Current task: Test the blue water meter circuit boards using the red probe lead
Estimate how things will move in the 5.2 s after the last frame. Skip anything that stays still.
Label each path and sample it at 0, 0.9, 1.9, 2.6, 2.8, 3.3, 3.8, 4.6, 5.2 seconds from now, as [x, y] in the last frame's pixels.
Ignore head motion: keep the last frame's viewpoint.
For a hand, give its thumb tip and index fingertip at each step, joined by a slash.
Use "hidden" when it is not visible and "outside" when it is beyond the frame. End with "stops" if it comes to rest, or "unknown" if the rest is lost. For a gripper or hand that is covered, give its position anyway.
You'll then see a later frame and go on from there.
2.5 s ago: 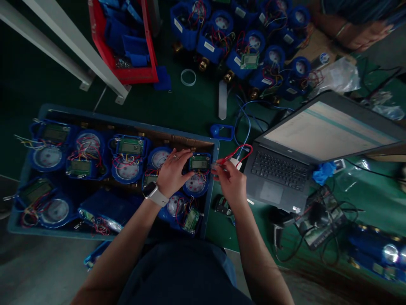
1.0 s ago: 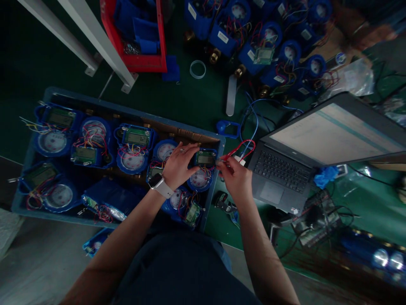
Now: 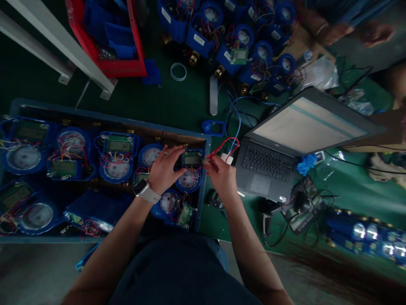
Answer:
red probe lead: [219, 148] [217, 138] [219, 143] [229, 157] [205, 162] [188, 170] [229, 194] [222, 238] [229, 235]
left hand: [184, 168]/[186, 151] [184, 164]/[185, 149] [183, 168]/[185, 152] [152, 182]/[145, 167] [137, 194]/[132, 185] [147, 180]/[150, 176] [159, 221]/[150, 206] [160, 199]/[158, 192] [169, 201]/[170, 196]
right hand: [206, 163]/[203, 159] [202, 161]/[199, 158] [205, 162]/[201, 160] [208, 167]/[208, 161] [182, 179]/[183, 171] [169, 186]/[172, 177] [207, 211]/[208, 201] [199, 247]/[195, 233] [206, 235]/[203, 232]

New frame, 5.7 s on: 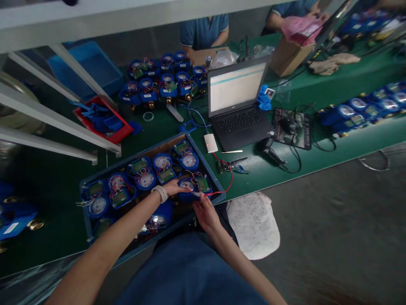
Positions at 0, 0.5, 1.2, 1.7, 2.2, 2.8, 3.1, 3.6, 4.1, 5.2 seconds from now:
red probe lead: [221, 192] [222, 186] [236, 190] [234, 189] [233, 187] [231, 185] [231, 181] stops
blue water meter: [193, 186] [193, 190] [193, 188] [201, 190] stops
left hand: [191, 185]/[192, 183] [193, 192]/[194, 189] [198, 188]/[200, 187] [204, 186]/[204, 186] stops
right hand: [201, 194]/[197, 194] [206, 193]/[204, 194] [218, 195]/[216, 192] [216, 197]/[217, 194] [214, 197]/[215, 194] stops

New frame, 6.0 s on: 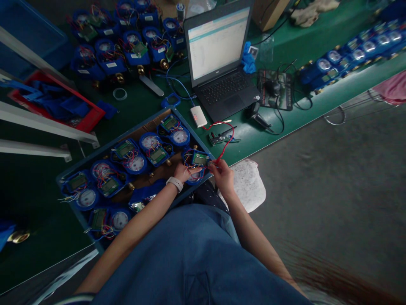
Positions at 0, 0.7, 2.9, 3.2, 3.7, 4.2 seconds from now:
red probe lead: [225, 148] [227, 150] [225, 152] [225, 151] [223, 148] [216, 146]
right hand: [210, 164]/[210, 163] [211, 166]/[211, 163] [209, 166]/[207, 165] [209, 165]/[206, 166] [207, 163]/[206, 166] [206, 154]/[206, 150]

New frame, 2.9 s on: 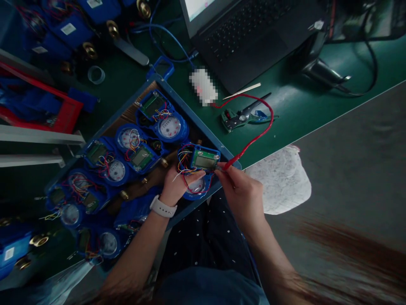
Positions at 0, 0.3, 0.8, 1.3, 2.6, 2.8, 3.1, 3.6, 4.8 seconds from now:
red probe lead: [249, 145] [247, 142] [243, 137] [226, 141] [136, 139] [119, 154] [112, 165] [124, 164] [123, 163]
blue water meter: [199, 169] [199, 169] [199, 168] [199, 167] [195, 184] stops
blue water meter: [134, 214] [134, 214] [134, 214] [134, 214] [143, 199] [144, 196] [151, 195] stops
right hand: [219, 171]/[217, 168] [218, 169]/[215, 169] [215, 166]/[214, 169] [205, 161]/[209, 148] [129, 184]/[140, 165] [122, 193]/[130, 174] [114, 191]/[125, 183] [124, 192]/[131, 186] [127, 193]/[130, 190]

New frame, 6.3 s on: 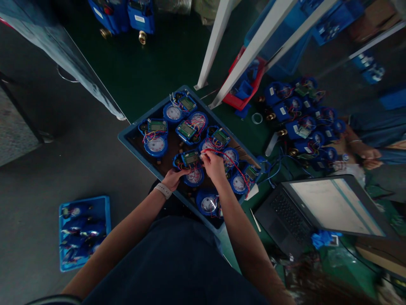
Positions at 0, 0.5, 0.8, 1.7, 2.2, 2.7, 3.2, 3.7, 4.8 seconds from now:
red probe lead: [226, 157] [223, 156] [224, 157] [222, 147] [253, 163] outside [282, 227] [244, 182] [241, 173]
blue water meter: [155, 137] [155, 137] [155, 137] [153, 137] [152, 135] [147, 128] [164, 173] [149, 144] [160, 141]
left hand: [187, 164]/[189, 164] [188, 164]/[189, 164] [186, 164]/[187, 163] [141, 141]/[142, 139] [154, 131]/[157, 134] [152, 128]/[155, 122] [161, 169]/[163, 163] [144, 143]/[144, 142] [180, 179]/[171, 171]
right hand: [198, 154]/[198, 153] [196, 154]/[198, 151] [195, 153]/[195, 152] [204, 137]/[204, 135] [243, 155]/[242, 155] outside [274, 230]/[267, 216] [235, 187]/[232, 182] [233, 176]/[227, 175]

